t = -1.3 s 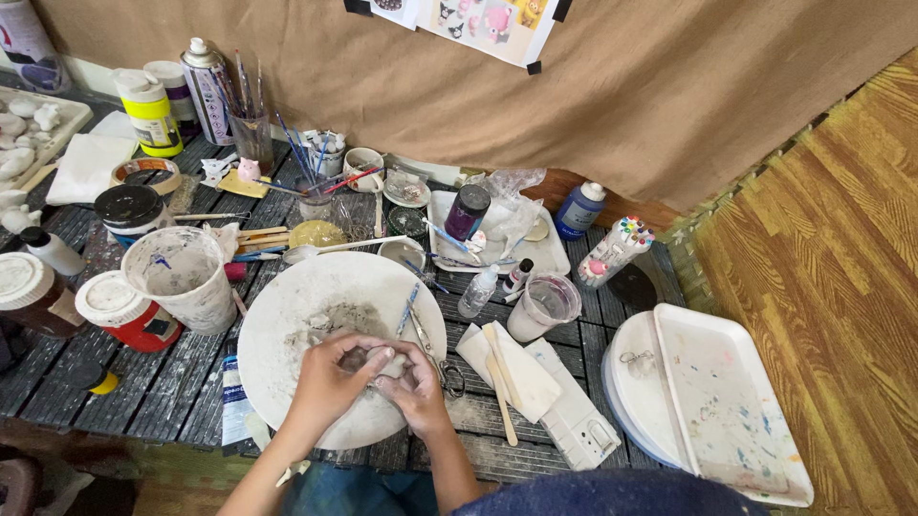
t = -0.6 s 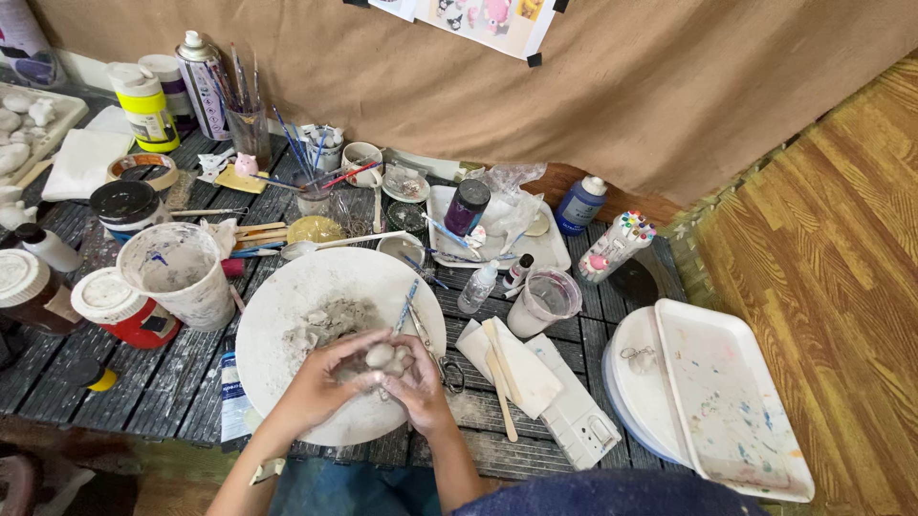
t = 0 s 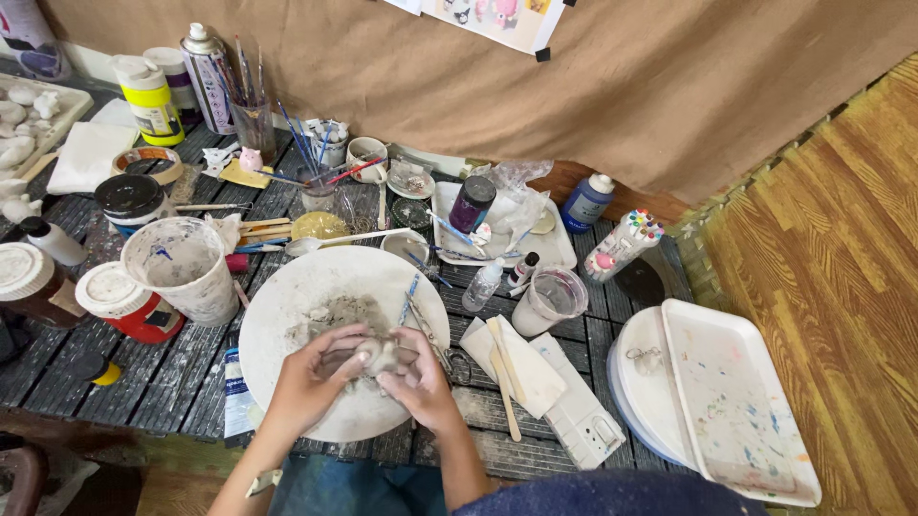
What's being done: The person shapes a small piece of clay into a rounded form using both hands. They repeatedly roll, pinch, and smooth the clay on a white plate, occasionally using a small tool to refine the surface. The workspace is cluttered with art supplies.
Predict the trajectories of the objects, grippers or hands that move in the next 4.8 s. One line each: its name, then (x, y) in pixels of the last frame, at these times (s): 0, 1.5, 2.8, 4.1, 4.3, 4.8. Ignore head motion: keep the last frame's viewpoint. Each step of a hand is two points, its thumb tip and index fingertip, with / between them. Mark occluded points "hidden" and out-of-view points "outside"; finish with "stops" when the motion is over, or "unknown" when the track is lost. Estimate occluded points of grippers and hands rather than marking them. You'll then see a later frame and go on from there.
rounded gray clay figure: (377, 355) (393, 372) stops
small clay piece: hidden hidden hidden (400, 407) (420, 421) hidden
left hand: (362, 365)/(363, 327) (371, 378)/(365, 343) (349, 379)/(343, 363) (343, 408)/(341, 381) (344, 410)/(341, 383) (310, 376)/(373, 353)
right hand: (380, 382)/(394, 334) (397, 391)/(420, 366) (421, 383)/(425, 366) (413, 419)/(412, 405) (407, 423)/(422, 411) (355, 445)/(343, 407)

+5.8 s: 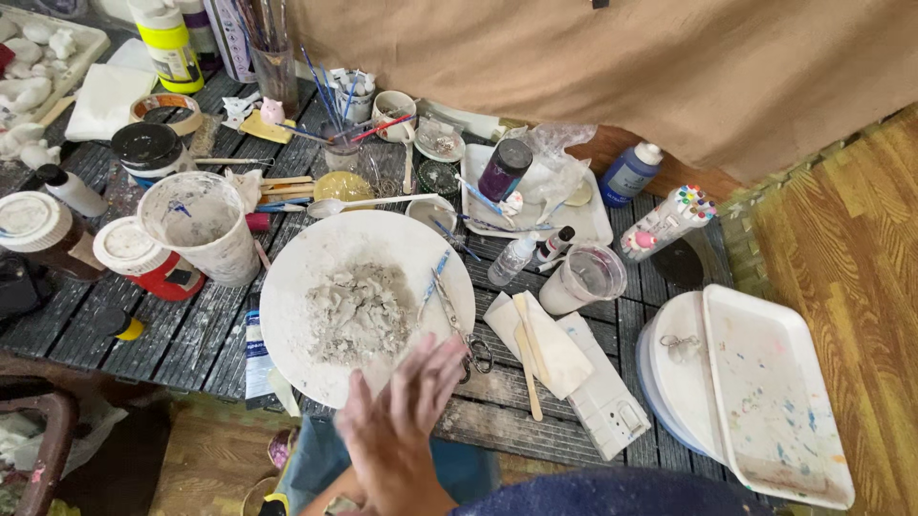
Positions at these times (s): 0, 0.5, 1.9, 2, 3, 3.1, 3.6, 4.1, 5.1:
small clay piece: hidden (382, 391) (420, 394) (418, 394) (408, 400) (407, 399) (411, 398) (414, 399) (363, 388)
left hand: (358, 384)/(429, 339) (341, 337)/(410, 312) (411, 406)/(417, 388) (412, 408)/(416, 382) (410, 411)/(404, 388) (409, 408)/(401, 389) (414, 406)/(402, 388) (416, 412)/(401, 394) (366, 399)/(357, 382)
right hand: (386, 360)/(442, 329) (383, 404)/(389, 373) (424, 403)/(429, 383) (425, 400)/(428, 386) (423, 405)/(425, 400) (423, 405)/(421, 398) (428, 405)/(430, 390) (428, 398)/(427, 392) (379, 288)/(374, 279)

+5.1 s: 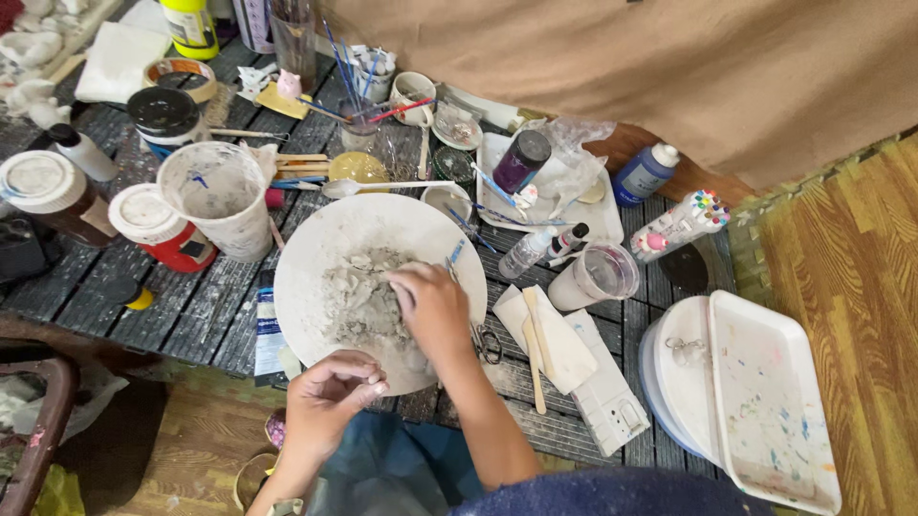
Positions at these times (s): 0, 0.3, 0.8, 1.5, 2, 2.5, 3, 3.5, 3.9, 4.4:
small clay piece: (376, 380) (360, 368) (388, 376) (395, 382) (396, 379) (398, 381) stops
left hand: (379, 391)/(371, 374) (358, 381)/(358, 359) (389, 388)/(382, 369) (393, 391)/(387, 374) (391, 386)/(377, 360) (391, 387)/(372, 363) (396, 386)/(379, 354) (399, 396)/(384, 371) (400, 397)/(391, 376) (395, 389)/(385, 359)
right hand: (397, 281)/(393, 272) (400, 310)/(393, 294) (397, 381)/(391, 368) (406, 383)/(400, 375) (410, 383)/(405, 371) (411, 385)/(406, 372) (411, 389)/(411, 373) (416, 391)/(415, 385) stops

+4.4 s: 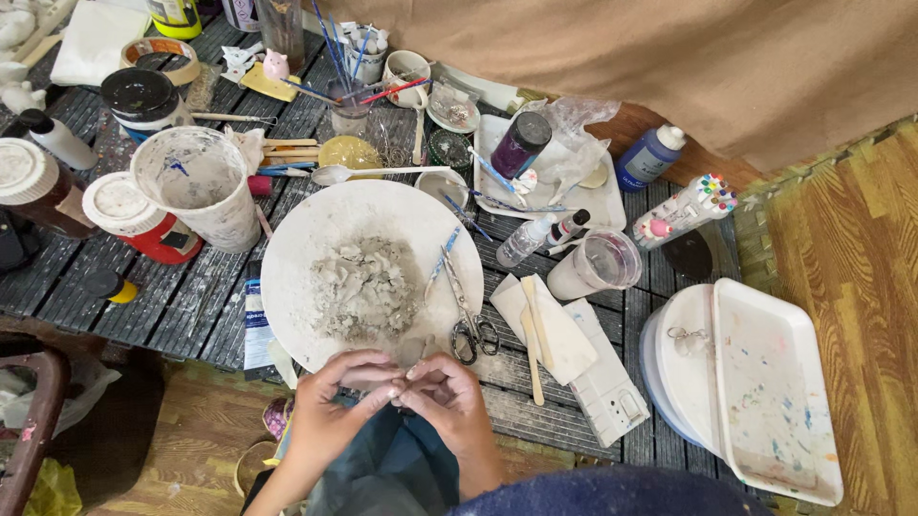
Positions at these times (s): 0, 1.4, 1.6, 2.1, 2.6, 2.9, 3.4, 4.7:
small clay piece: (400, 384) (397, 371) (403, 374) (414, 380) (409, 379) (367, 361) (370, 362) (414, 378)
dark blue paintbrush: (496, 202) (496, 202) (496, 202) (496, 202) (496, 202) (496, 202) (506, 207) (543, 418)
left hand: (392, 390)/(381, 358) (388, 380)/(381, 362) (393, 386)/(387, 365) (398, 388)/(393, 359) (397, 387)/(393, 357) (363, 375)/(361, 349) (363, 372)/(366, 351) (410, 390)/(411, 371)
right hand: (410, 393)/(415, 379) (402, 392)/(405, 362) (410, 388)/(412, 369) (417, 387)/(427, 374) (423, 391)/(435, 383) (482, 342)/(486, 333) (485, 232)/(494, 214) (526, 414)/(523, 407)

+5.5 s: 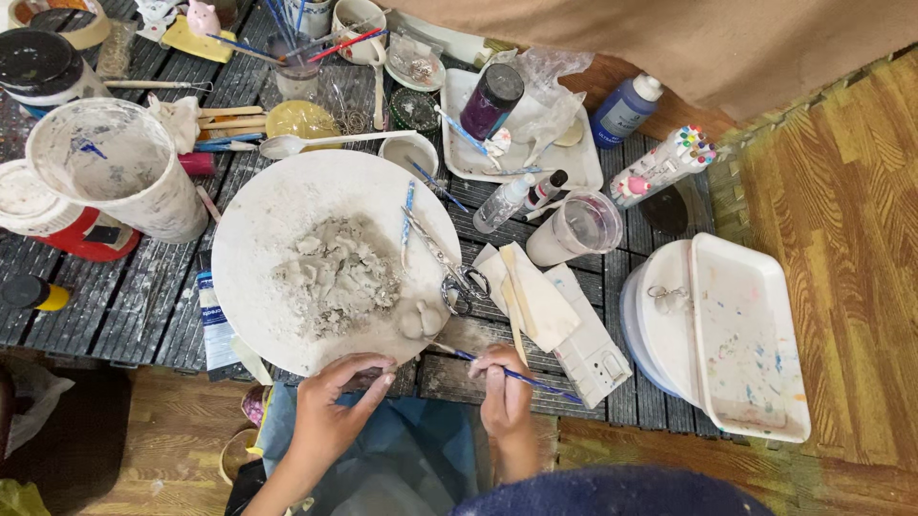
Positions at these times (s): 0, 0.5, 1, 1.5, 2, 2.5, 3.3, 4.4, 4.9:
rounded gray clay figure: (419, 320) (419, 320) (419, 320) (419, 320) (419, 320) (303, 365) (273, 363) (278, 356) (286, 354)
small clay piece: (390, 368) (386, 369) (362, 366) (357, 362) (334, 356) (316, 378) (320, 374) (323, 369) (333, 372)
dark blue paintbrush: (505, 373) (509, 360) (493, 188) (438, 192) stops
black-handled scissors: (450, 267) (450, 267) (450, 267) (450, 267) (435, 272) (436, 282) stops
left hand: (386, 378)/(385, 360) (382, 378)/(382, 360) (361, 374)/(360, 355) (355, 372)/(353, 355) (333, 362)/(329, 345) (319, 387)/(306, 375) (319, 385)/(310, 373) (324, 380)/(316, 373) (336, 381)/(322, 374)
right hand: (498, 366)/(486, 363) (497, 353)/(489, 353) (484, 186)/(478, 180) (425, 336)/(426, 316) (444, 334)/(446, 315) (366, 369)/(364, 336) (354, 368)/(346, 341) (354, 368)/(350, 341) (360, 364)/(354, 341)

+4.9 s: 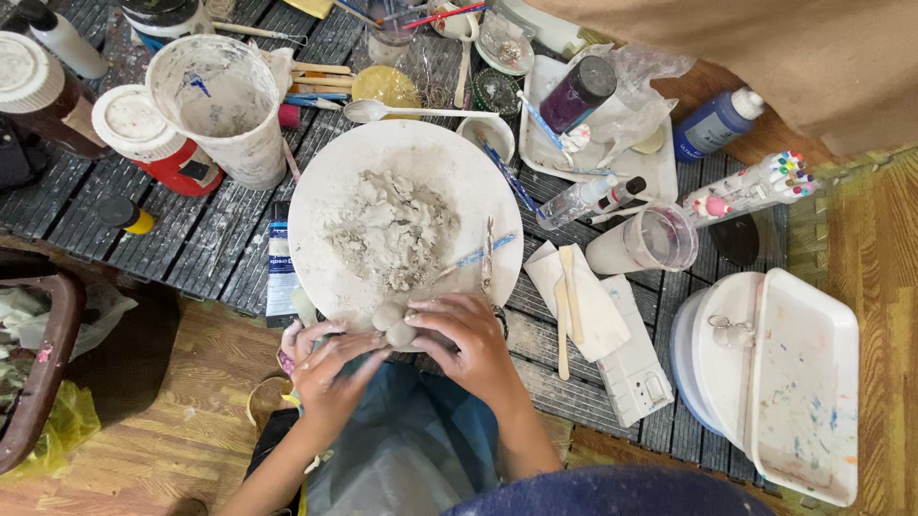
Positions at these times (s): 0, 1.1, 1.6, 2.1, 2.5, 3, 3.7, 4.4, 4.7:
rounded gray clay figure: (394, 324) (434, 332) (443, 334) (445, 334) (444, 339) (445, 339) (449, 336) (444, 342) (447, 343)
left hand: (385, 352)/(375, 343) (428, 382)/(433, 326) (429, 361)/(429, 326) (433, 358)/(432, 318) (435, 365)/(431, 318) (434, 363)/(430, 323) (436, 354)/(429, 319) (435, 355)/(437, 332) (431, 357)/(432, 331)
right hand: (414, 340)/(413, 316) (449, 346)/(456, 337) (448, 338)/(459, 335) (447, 342)/(458, 327) (446, 344)/(454, 337) (449, 348)/(465, 335) (452, 351)/(452, 330) (449, 340)/(448, 343) (453, 346)/(453, 334)

